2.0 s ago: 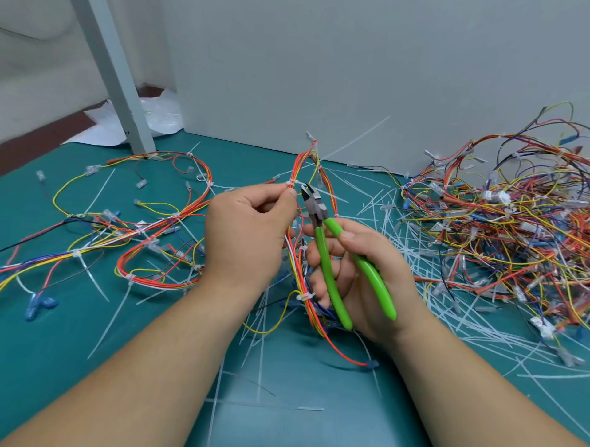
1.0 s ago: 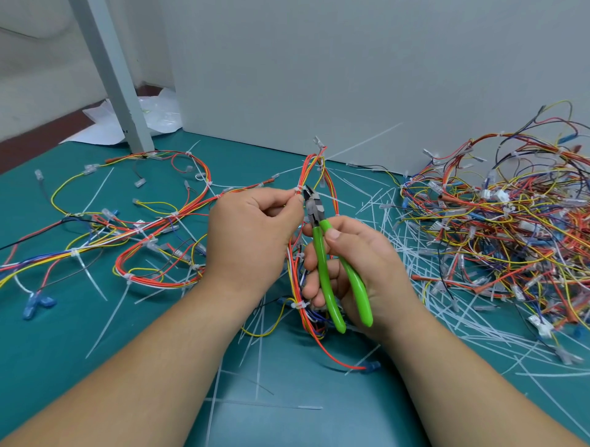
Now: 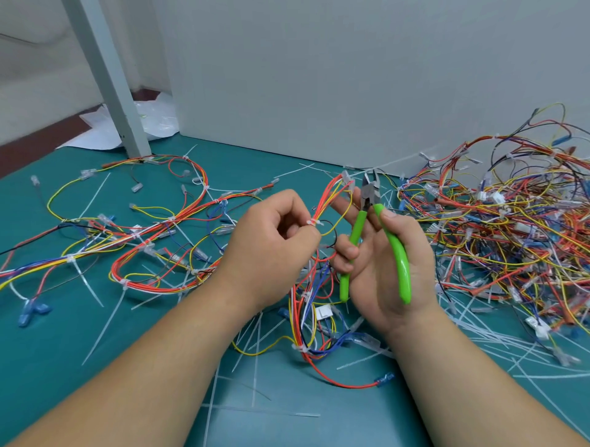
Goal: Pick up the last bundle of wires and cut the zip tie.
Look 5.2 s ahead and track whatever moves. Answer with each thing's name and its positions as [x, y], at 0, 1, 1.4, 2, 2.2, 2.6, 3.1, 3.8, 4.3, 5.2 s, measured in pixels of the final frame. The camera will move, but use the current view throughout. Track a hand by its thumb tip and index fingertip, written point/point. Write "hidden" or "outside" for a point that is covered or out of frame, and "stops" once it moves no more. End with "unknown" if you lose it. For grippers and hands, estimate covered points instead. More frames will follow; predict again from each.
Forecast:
green-handled side cutters: [372, 226] [376, 230] [363, 236] [343, 239] [340, 236] [348, 228] [342, 227] [346, 226] [345, 226] [365, 228]
multicolored wire harness: [309, 272] [311, 280] [290, 273] [291, 281] [293, 283] [295, 281] [298, 285] [303, 290] [304, 290] [291, 265]
left hand: [308, 230]/[304, 233] [321, 236]/[356, 218] [287, 171]/[324, 204] [294, 184]/[314, 200] [298, 184]/[316, 202] [298, 185]/[315, 202] [305, 190]/[321, 206] [316, 198]/[328, 212] [314, 199]/[329, 213] [279, 163]/[311, 175]
right hand: [374, 213]/[347, 193] [374, 223]/[350, 179] [357, 239]/[328, 190] [326, 236]/[349, 177] [316, 235]/[346, 177] [324, 238]/[342, 197] [319, 234]/[341, 192] [328, 234]/[336, 193] [325, 231]/[337, 192] [351, 225]/[343, 218]

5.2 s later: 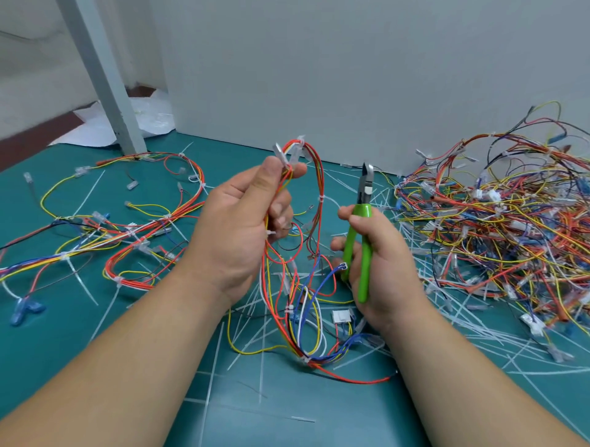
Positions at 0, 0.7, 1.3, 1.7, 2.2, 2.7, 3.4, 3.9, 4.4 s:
green-handled side cutters: [361, 226] [346, 228] [362, 217] [363, 223] [338, 235] [342, 234] [342, 232] [341, 235] [340, 238]
multicolored wire harness: [288, 263] [287, 262] [299, 272] [290, 266] [286, 267] [291, 270] stops
left hand: [275, 160]/[307, 172] [290, 173]/[286, 190] [323, 231]/[320, 241] [296, 209]/[294, 222] [291, 200]/[290, 210] [298, 208]/[296, 217] [302, 211]/[302, 214] stops
right hand: [348, 222]/[340, 216] [330, 237]/[313, 212] [355, 216]/[328, 192] [352, 218]/[320, 200] [335, 212]/[305, 214] [340, 211]/[300, 215] [334, 211]/[307, 212] [334, 217]/[308, 213] [327, 220]/[308, 215]

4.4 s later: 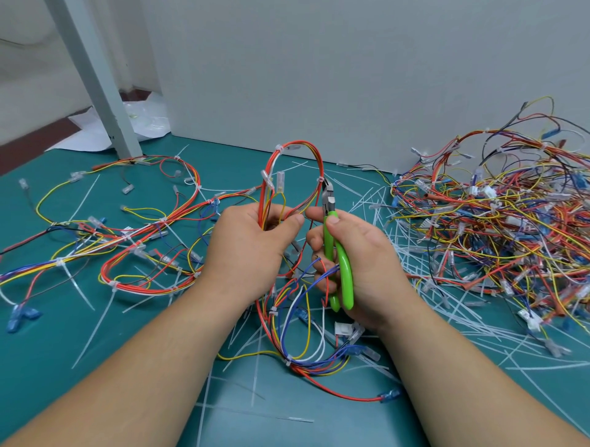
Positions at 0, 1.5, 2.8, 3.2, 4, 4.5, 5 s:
green-handled side cutters: [336, 238] [384, 210] [385, 219] [399, 216] [341, 234] [434, 181] [469, 177]
multicolored wire harness: [288, 272] [305, 281] [287, 253] [277, 251] [296, 267] [334, 241] [361, 234]
left hand: [299, 214]/[297, 216] [339, 240]/[320, 237] [269, 227]/[292, 204] [253, 189]/[269, 169] [286, 216]/[302, 176] [327, 205]/[313, 200] [349, 244]/[347, 247]
right hand: [323, 219]/[303, 215] [393, 194]/[349, 177] [390, 203]/[349, 191] [407, 202]/[372, 181] [312, 246]/[287, 191] [407, 168]/[363, 142] [460, 149]/[405, 119]

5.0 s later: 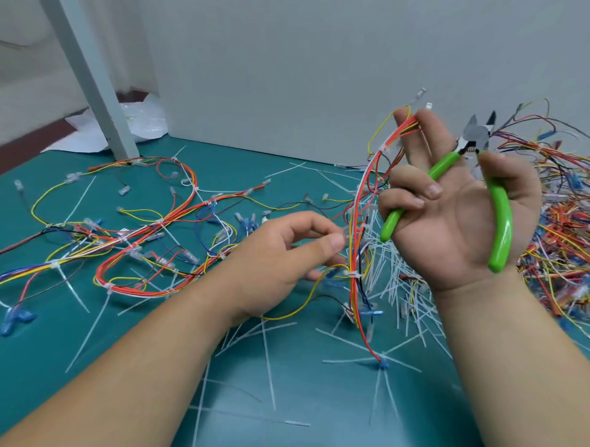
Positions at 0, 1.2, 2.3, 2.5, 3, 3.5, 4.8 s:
green-handled side cutters: [465, 178] [373, 238] [443, 181] [452, 182] [461, 186] [434, 197] [345, 243]
multicolored wire harness: [358, 235] [298, 214] [350, 173] [363, 172] [369, 176] [359, 188] [309, 212]
left hand: [345, 245]/[343, 249] [304, 196]/[310, 191] [316, 201]/[289, 171] [316, 217]/[283, 212] [284, 208]/[258, 171] [276, 190]/[275, 211] [291, 194]/[297, 197]
right hand: [456, 150]/[401, 120] [347, 258]/[327, 235] [422, 175]/[391, 133] [432, 172]/[403, 133] [451, 167]/[421, 139] [420, 172]/[402, 158] [322, 258]/[289, 187]

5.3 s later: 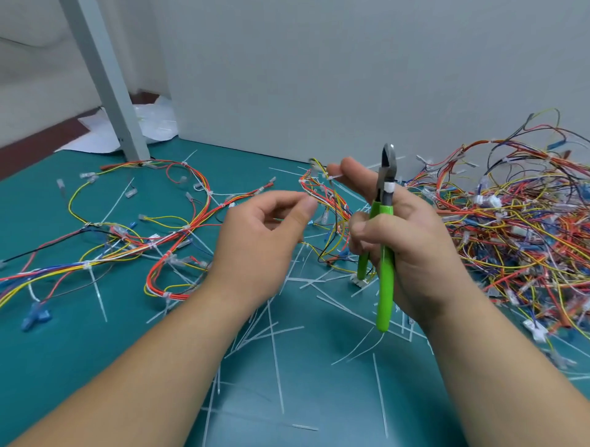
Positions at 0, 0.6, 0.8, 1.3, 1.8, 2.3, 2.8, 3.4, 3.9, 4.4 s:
green-handled side cutters: [383, 226] [364, 240] [351, 259] [355, 238] [350, 240] [346, 244] [344, 246] [356, 223] [422, 177] [398, 205]
multicolored wire harness: [330, 217] [311, 215] [307, 215] [306, 217] [308, 217] [309, 218] [309, 219] [312, 224] [331, 228] [325, 232]
left hand: [311, 200]/[315, 200] [300, 202]/[302, 205] [298, 202]/[300, 206] [298, 205]/[294, 197] [302, 213]/[301, 197] [301, 212]/[302, 199] [301, 212]/[303, 202] [303, 211]/[308, 199] [332, 236]/[340, 235] [314, 231]/[319, 231]
right hand: [354, 230]/[335, 173] [334, 225]/[324, 226] [332, 278]/[313, 251] [347, 223]/[311, 243] [335, 225]/[304, 243] [327, 241]/[317, 254] [323, 243]/[314, 253] [339, 224]/[321, 217] [412, 171]/[383, 151] [380, 201]/[362, 193]

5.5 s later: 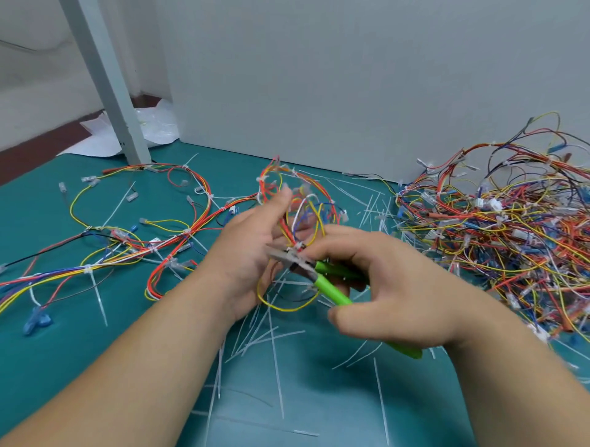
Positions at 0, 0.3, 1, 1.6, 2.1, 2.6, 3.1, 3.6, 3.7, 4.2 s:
green-handled side cutters: [334, 286] [354, 273] [395, 220] [395, 222] [430, 202] [452, 193] [450, 195] [461, 190] [468, 186] [388, 236]
multicolored wire harness: [295, 221] [294, 231] [308, 219] [300, 217] [302, 209] [319, 205] [321, 206] [319, 205] [316, 196] [304, 207]
left hand: [288, 189]/[310, 204] [280, 194]/[300, 196] [297, 195]/[323, 184] [292, 196]/[313, 192] [279, 190]/[277, 194] [307, 213]/[311, 173] [308, 206]/[323, 189] [317, 229]/[321, 213] [311, 219]/[324, 206] [303, 198]/[306, 178]
right hand: [333, 313]/[296, 279] [338, 294]/[306, 259] [385, 227]/[358, 199] [390, 217]/[349, 191] [438, 206]/[375, 161] [447, 194]/[402, 151] [448, 192]/[404, 152] [472, 184]/[413, 141] [479, 182]/[423, 136] [385, 265]/[344, 216]

